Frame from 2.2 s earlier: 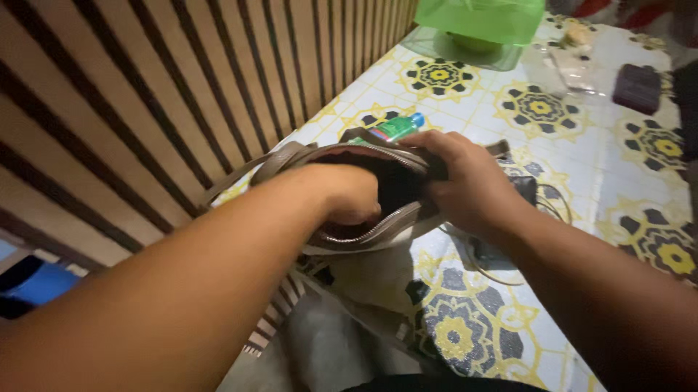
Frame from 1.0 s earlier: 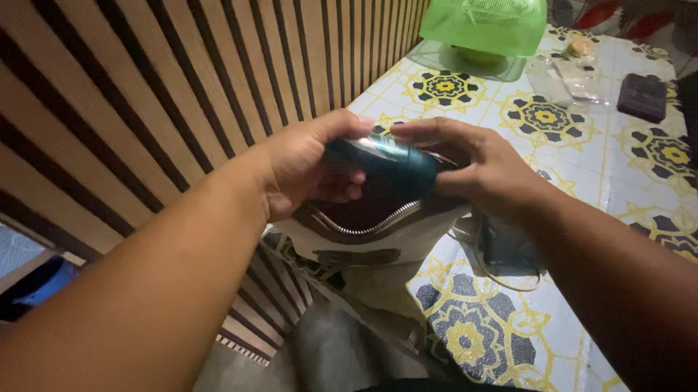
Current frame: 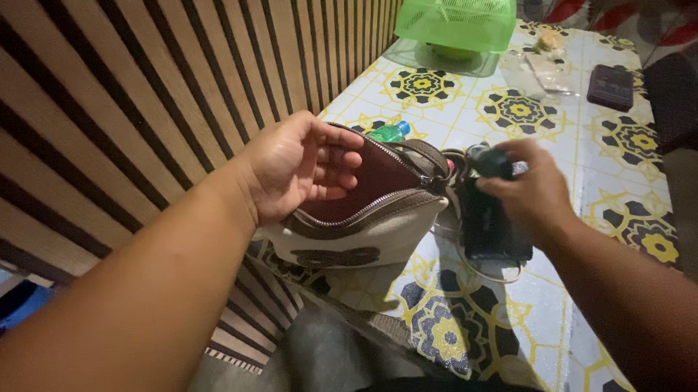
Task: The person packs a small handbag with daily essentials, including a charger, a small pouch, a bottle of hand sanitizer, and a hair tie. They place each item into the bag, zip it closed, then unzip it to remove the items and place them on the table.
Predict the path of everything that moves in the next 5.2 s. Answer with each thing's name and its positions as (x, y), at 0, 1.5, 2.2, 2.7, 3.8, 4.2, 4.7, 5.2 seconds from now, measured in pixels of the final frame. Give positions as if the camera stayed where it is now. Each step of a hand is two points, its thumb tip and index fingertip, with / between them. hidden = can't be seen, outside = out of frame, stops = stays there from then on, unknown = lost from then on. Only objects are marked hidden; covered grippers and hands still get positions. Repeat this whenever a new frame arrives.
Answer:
cream and brown handbag: (354, 218) (346, 228) (351, 209) (380, 213) (391, 219) (363, 210) (345, 209) (345, 199)
dark teal bottle: (491, 163) hidden (487, 178) stops
small gold tube: hidden (358, 200) (545, 116) (592, 221) (569, 218) stops
left hand: (326, 127)/(359, 146) (371, 163)/(374, 151) (415, 196)/(402, 165) (434, 186)/(424, 168) (386, 165)/(412, 157) (317, 156)/(342, 158) (289, 157)/(327, 128) (287, 151)/(328, 133)
right hand: (482, 184)/(498, 154) (401, 197)/(382, 171) (541, 120)/(523, 136) (589, 225)/(581, 227) (568, 190)/(556, 163) (419, 221)/(401, 177) (402, 240)/(399, 227) (437, 199)/(404, 170)

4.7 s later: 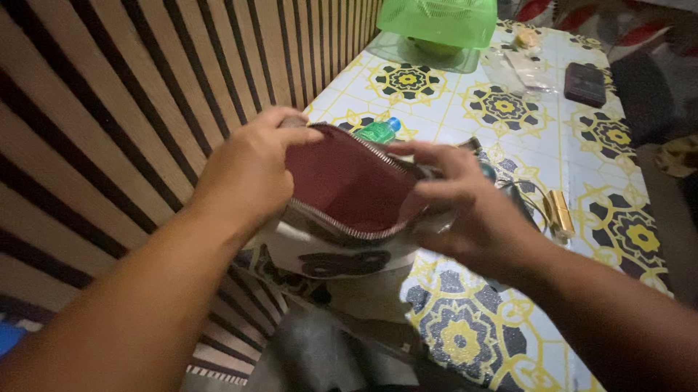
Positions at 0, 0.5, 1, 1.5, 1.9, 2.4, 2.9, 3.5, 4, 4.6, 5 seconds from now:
cream and brown handbag: (344, 218) (341, 206) (342, 205) (348, 203) (344, 201) (337, 207) (332, 219) (343, 206) (343, 203) (338, 206) (334, 213)
pink hairbrush: hidden hidden hidden (439, 158) (515, 54) (343, 169) (315, 187) (308, 190) stops
black quilted pouch: (500, 249) (500, 249) (500, 249) (500, 249) (500, 249) (500, 249) (500, 249) (504, 243) (510, 195) (334, 143) (325, 172)
left hand: (281, 164)/(320, 132) (277, 158)/(320, 136) (271, 163)/(314, 139) (271, 163)/(314, 140) (276, 161)/(312, 134) (284, 160)/(322, 128) (288, 164)/(320, 135) (294, 141)/(317, 124) (283, 153)/(315, 146) (274, 150)/(292, 119) (275, 172)/(312, 131)
right hand: (407, 248)/(404, 235) (439, 203)/(403, 173) (428, 190)/(415, 181) (461, 160)/(449, 158) (571, 71)/(559, 71) (351, 166)/(348, 152) (306, 204)/(291, 185) (489, 218)/(511, 193) (519, 177)/(529, 173) (369, 140)/(377, 124) (357, 166)/(329, 153)

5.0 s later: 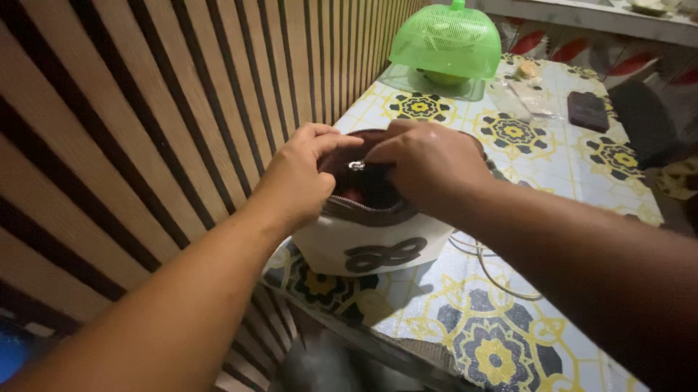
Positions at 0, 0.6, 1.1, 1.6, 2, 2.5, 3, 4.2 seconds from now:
cream and brown handbag: (376, 218) (370, 215) (377, 204) (377, 208) (381, 202) (380, 206) (379, 213) (372, 199)
dark teal bottle: (502, 184) (502, 184) (491, 198) (495, 192) (499, 187) (514, 156) (380, 139) hidden
black quilted pouch: (365, 180) (367, 182) (382, 186) (382, 186) (382, 186) (382, 186) hidden hidden
left hand: (322, 178)/(358, 141) (318, 174)/(354, 140) (327, 161)/(354, 139) (328, 164)/(355, 142) (328, 165)/(353, 143) (322, 175)/(352, 144) (320, 173)/(357, 142) (512, 206)/(538, 206)
right hand: (398, 174)/(371, 162) (386, 172)/(368, 160) (490, 217)/(482, 186) (487, 215)/(474, 197) (501, 186)/(502, 172) (515, 152)/(526, 144) (390, 151)/(391, 121) (573, 221)/(561, 198)

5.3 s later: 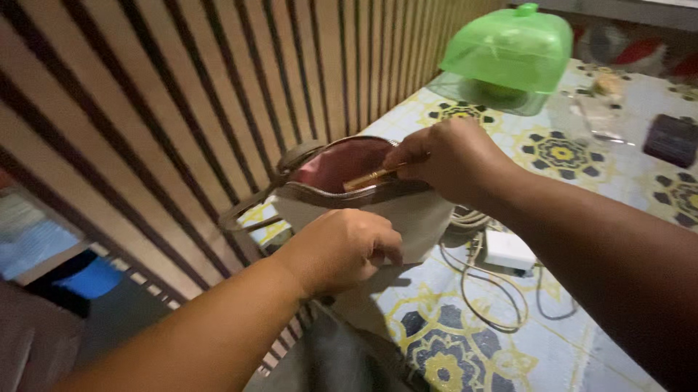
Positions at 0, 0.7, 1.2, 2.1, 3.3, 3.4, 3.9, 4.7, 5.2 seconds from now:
white charger with cable: (508, 250) (508, 250) (542, 262) (564, 122) (565, 195) (567, 242) (544, 170) (589, 258) (553, 207)
left hand: (378, 264)/(393, 263) (456, 245)/(480, 239) (485, 254)/(503, 249) (552, 100)/(562, 118) (571, 169)/(570, 199) (581, 220)/(567, 249) (563, 154)/(579, 179) (601, 240)/(577, 265) (554, 182)/(582, 208)
right hand: (402, 175)/(392, 165) (525, 233)/(523, 206) (533, 280)/(559, 255) (559, 242)/(564, 173) (645, 225)/(643, 246) (649, 201)/(643, 204) (549, 206)/(560, 178) (638, 231)/(620, 225) (569, 198)/(578, 179)

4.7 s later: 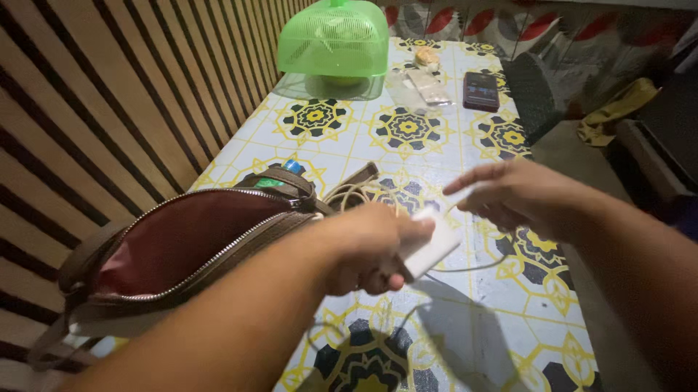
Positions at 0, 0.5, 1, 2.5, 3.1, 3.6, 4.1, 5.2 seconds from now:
cream and brown handbag: (185, 259) (185, 259) (185, 259) (185, 259) (185, 259) (185, 259) (185, 259) (153, 298)
white charger with cable: (429, 244) (379, 213) (375, 152) (394, 154) (386, 166) (378, 200) (360, 173) (222, 248)
left hand: (431, 225)/(423, 253) (380, 179)/(410, 197) (355, 144)/(386, 159) (368, 112)/(413, 145) (347, 108)/(411, 191) (389, 181)/(391, 215) (273, 160)/(277, 164) (148, 276)/(159, 196)
right hand: (458, 201)/(446, 198) (384, 205)/(387, 182) (442, 235)/(442, 239) (447, 179)/(440, 168) (405, 178)/(385, 191) (384, 178)/(351, 197) (369, 163)/(356, 170) (226, 270)/(223, 222)

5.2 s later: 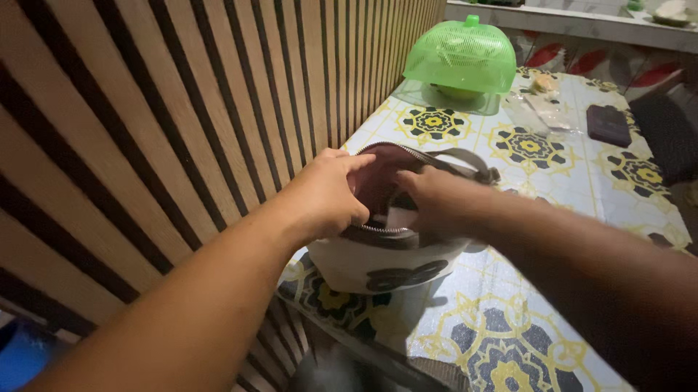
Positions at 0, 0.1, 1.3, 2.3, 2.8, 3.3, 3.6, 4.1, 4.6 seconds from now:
cream and brown handbag: (387, 234) (387, 234) (536, 190) stops
white charger with cable: (395, 216) (390, 212) (482, 194) stops
brown canvas belt: (491, 176) (491, 176) (478, 208) (586, 208) (621, 217) (589, 172) (591, 194) (655, 209) (644, 178)
left hand: (358, 221)/(369, 159) (358, 219)/(371, 160) (485, 267)/(484, 255) (575, 172)/(573, 178) (651, 160)/(648, 172) (551, 97)/(532, 53) (548, 140)/(568, 94) (673, 158)/(671, 187) (664, 123)/outside
right hand: (404, 234)/(400, 193) (395, 220)/(396, 186) (619, 264)/(597, 257) (654, 210)/(646, 172) (690, 204)/(675, 121) (651, 281)/(633, 274) (659, 210)/(628, 200) outside (627, 201)/(603, 211)

